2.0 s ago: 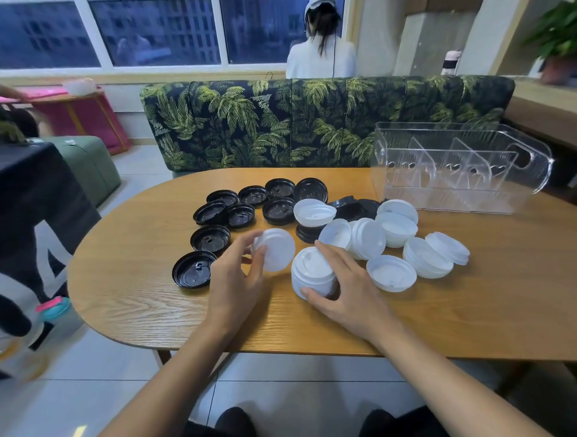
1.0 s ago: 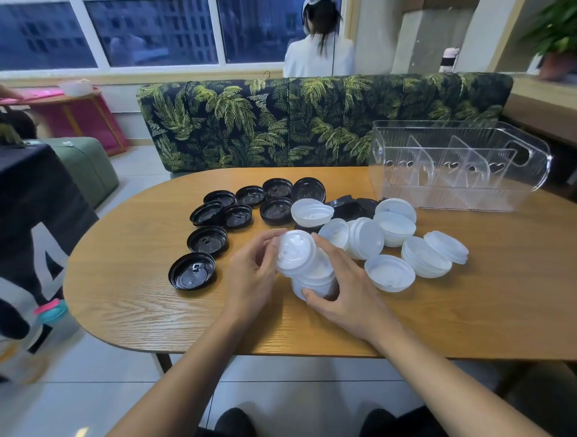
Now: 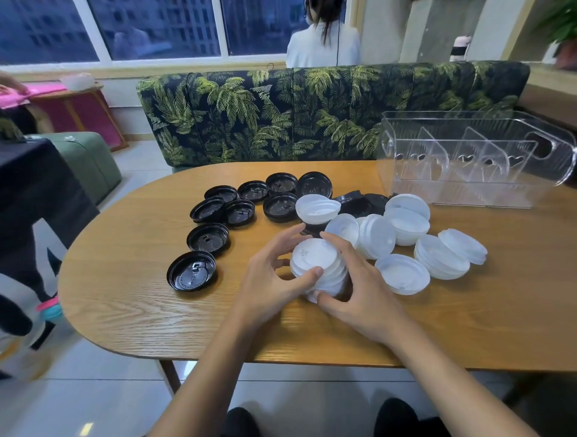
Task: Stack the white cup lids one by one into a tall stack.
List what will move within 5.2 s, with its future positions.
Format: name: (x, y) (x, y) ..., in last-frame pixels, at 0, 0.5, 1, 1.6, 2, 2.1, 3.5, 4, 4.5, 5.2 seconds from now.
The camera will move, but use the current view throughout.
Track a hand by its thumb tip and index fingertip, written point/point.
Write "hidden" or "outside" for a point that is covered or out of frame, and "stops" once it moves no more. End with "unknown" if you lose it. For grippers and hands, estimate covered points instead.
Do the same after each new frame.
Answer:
stack of white cup lids: (321, 279) (317, 271) (319, 270) (318, 270) (328, 265) (330, 265) (316, 273) stops
white cup lid: (316, 259) (316, 256) (318, 258) (318, 259) (328, 255) (331, 254) hidden hidden hidden hidden
white cup lid: (319, 211) (319, 211) (319, 211) (319, 211) (319, 211) (319, 210) (301, 255) (314, 255) stops
left hand: (318, 268)/(305, 226) (317, 266)/(306, 235) (321, 268)/(310, 235) (322, 277)/(308, 239) (302, 229)/(304, 213) (309, 230)/(310, 209) (285, 234)/(296, 232) (317, 272)/(306, 222) (320, 275)/(306, 222) (324, 273)/(314, 226)
right hand: (312, 294)/(320, 234) (315, 286)/(310, 232) (311, 288)/(315, 231) (311, 290)/(315, 232) (322, 286)/(325, 235) (323, 284)/(327, 233) (307, 287)/(309, 232) (309, 290)/(313, 228) (310, 290)/(312, 231) (310, 292)/(319, 229)

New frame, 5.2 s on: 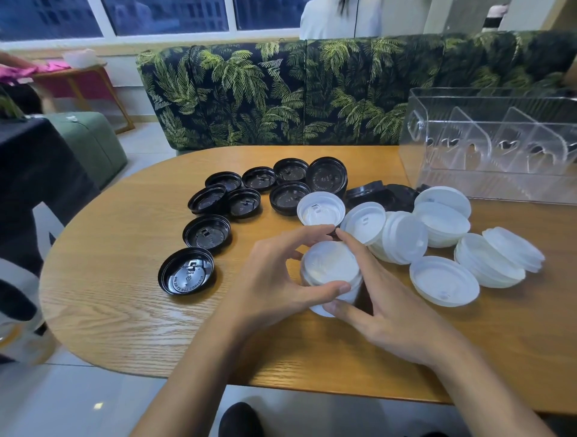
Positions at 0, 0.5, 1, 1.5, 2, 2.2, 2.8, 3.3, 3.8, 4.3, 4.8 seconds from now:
stack of white cup lids: (332, 283) (330, 284) (353, 277) (353, 276) (350, 276) (349, 275) (339, 281) (333, 296) (340, 293) (365, 288) (394, 292)
white cup lid: (331, 264) (330, 267) (354, 263) (355, 262) (352, 261) (351, 260) (341, 266) hidden hidden hidden hidden
white cup lid: (321, 210) (321, 210) (321, 210) (316, 218) (308, 226) (306, 227) (293, 259) (317, 268) (339, 272) (366, 268) (398, 273)
left hand: (341, 282)/(330, 225) (337, 294)/(322, 236) (313, 232)/(316, 212) (302, 242)/(312, 230) (302, 253)/(304, 248) (308, 250)/(300, 246) (277, 230)/(292, 223) (328, 264)/(324, 248) (337, 297)/(330, 225) (362, 294)/(360, 243) (398, 298)/(389, 243)
right hand: (324, 305)/(337, 229) (318, 308)/(331, 228) (340, 303)/(350, 233) (340, 300)/(352, 234) (338, 299)/(349, 233) (334, 299)/(347, 234) (325, 304)/(335, 229) (321, 314)/(321, 254) (328, 314)/(332, 239) (352, 310)/(358, 241) (382, 313)/(391, 242)

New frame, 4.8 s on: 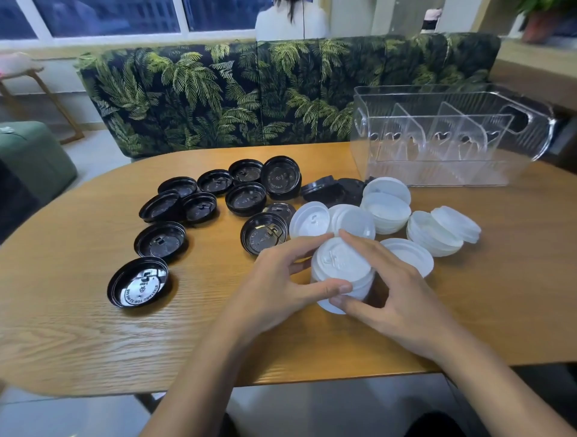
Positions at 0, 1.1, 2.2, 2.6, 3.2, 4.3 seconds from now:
stack of white cup lids: (343, 279) (367, 274) (355, 288) (359, 287) (360, 284) (364, 279)
white cup lid: (343, 260) (368, 259) hidden hidden hidden hidden
white cup lid: (309, 221) (312, 237) (336, 265) (350, 259) (358, 260) (364, 259)
left hand: (346, 284)/(336, 234) (307, 239)/(317, 233) (353, 262)/(341, 246) (347, 286)/(341, 223) (349, 283)/(340, 221) (370, 285)/(355, 237)
right hand: (333, 300)/(337, 233) (354, 299)/(361, 235) (340, 311)/(345, 249) (343, 309)/(351, 240) (347, 309)/(355, 234) (354, 304)/(360, 233)

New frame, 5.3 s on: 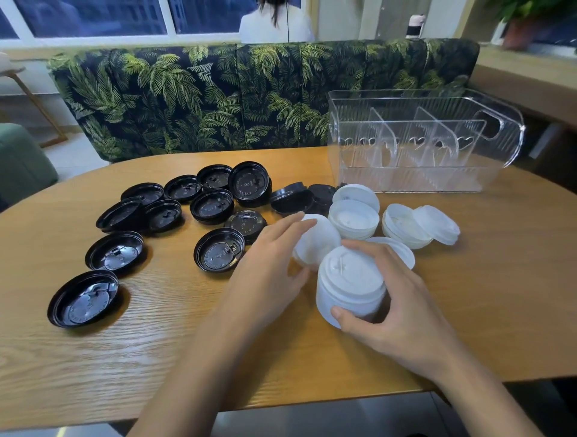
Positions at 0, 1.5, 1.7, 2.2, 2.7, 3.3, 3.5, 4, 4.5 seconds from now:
stack of white cup lids: (350, 287) (343, 290) (341, 289) (333, 290) (334, 289) (333, 288) (334, 288) (337, 284) (342, 283)
white cup lid: (317, 240) (324, 265) (329, 264) (333, 268) (333, 267) (333, 266) (334, 266) (339, 267) (343, 265)
left hand: (310, 263)/(315, 218) (323, 285)/(320, 232) (326, 285)/(320, 234) (328, 293)/(331, 232) (332, 295)/(329, 232) (341, 289)/(329, 240) (345, 291)/(331, 240) (298, 233)/(308, 226) (309, 259)/(310, 238)
right hand: (336, 318)/(341, 250) (327, 308)/(335, 239) (324, 309)/(337, 233) (325, 311)/(333, 239) (324, 310)/(333, 239) (321, 310)/(336, 235) (324, 310)/(334, 237) (326, 310)/(337, 239) (330, 310)/(340, 242)

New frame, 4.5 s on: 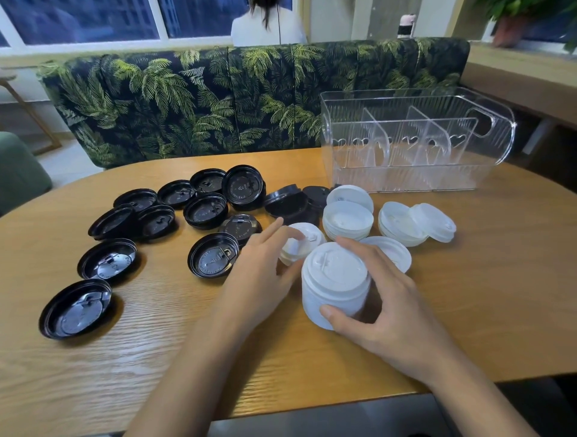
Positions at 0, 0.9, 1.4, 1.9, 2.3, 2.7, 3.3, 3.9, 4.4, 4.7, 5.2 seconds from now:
white cup lid: (303, 239) (297, 257) (316, 261) (323, 262) (325, 263) (326, 264) (338, 262) (340, 262) (340, 261) (335, 263) hidden
white cup lid: hidden hidden (281, 264) (281, 264) (281, 264) (281, 264) (281, 264) (286, 251) (270, 258) (267, 260) (300, 255)
left hand: (303, 262)/(304, 241) (309, 268)/(297, 238) (320, 282)/(309, 232) (317, 287)/(311, 231) (322, 287)/(315, 237) (332, 283)/(318, 236) (285, 247)/(295, 234) (286, 268)/(283, 266) (282, 276)/(276, 220) (291, 276)/(268, 233) (318, 263)/(300, 224)
right hand: (325, 314)/(333, 244) (314, 308)/(326, 234) (314, 309)/(333, 228) (314, 309)/(334, 228) (316, 311)/(333, 231) (313, 309)/(331, 233) (324, 307)/(336, 241) (323, 304)/(340, 239) (322, 303)/(340, 238) (321, 303)/(335, 239) (316, 304)/(332, 230)

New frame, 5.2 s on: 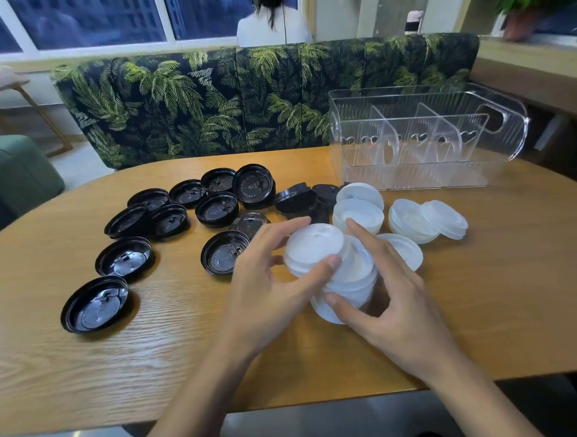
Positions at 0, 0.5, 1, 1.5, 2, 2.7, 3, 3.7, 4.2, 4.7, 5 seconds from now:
stack of white cup lids: (344, 284) (340, 282) (341, 282) (342, 281) (391, 285) (479, 277) (473, 274) (447, 273) (424, 281) (426, 279) (419, 278)
white cup lid: (316, 250) (339, 256) (342, 255) (344, 258) (402, 267) (516, 258) (506, 254) (472, 251) hidden hidden hidden
white cup lid: (401, 251) (401, 251) (401, 251) (401, 251) (408, 251) (413, 251) (400, 256) (391, 242) (415, 243) (424, 249) (426, 252)
left hand: (331, 259)/(312, 221) (349, 279)/(327, 231) (355, 277)/(333, 229) (354, 280)/(332, 237) (332, 261)/(337, 242) (395, 273)/(404, 259) (380, 276)/(382, 271) (364, 238)/(365, 216) (398, 241)/(391, 236) (414, 278)/(418, 247) (441, 277)/(411, 221)
right hand: (329, 299)/(344, 226) (326, 301)/(347, 226) (330, 303)/(345, 229) (325, 307)/(342, 233) (371, 316)/(388, 250) (452, 301)/(481, 239) (449, 298)/(480, 236) (431, 289)/(454, 225) (407, 290)/(431, 223) (410, 289)/(435, 219) (401, 299)/(437, 216)

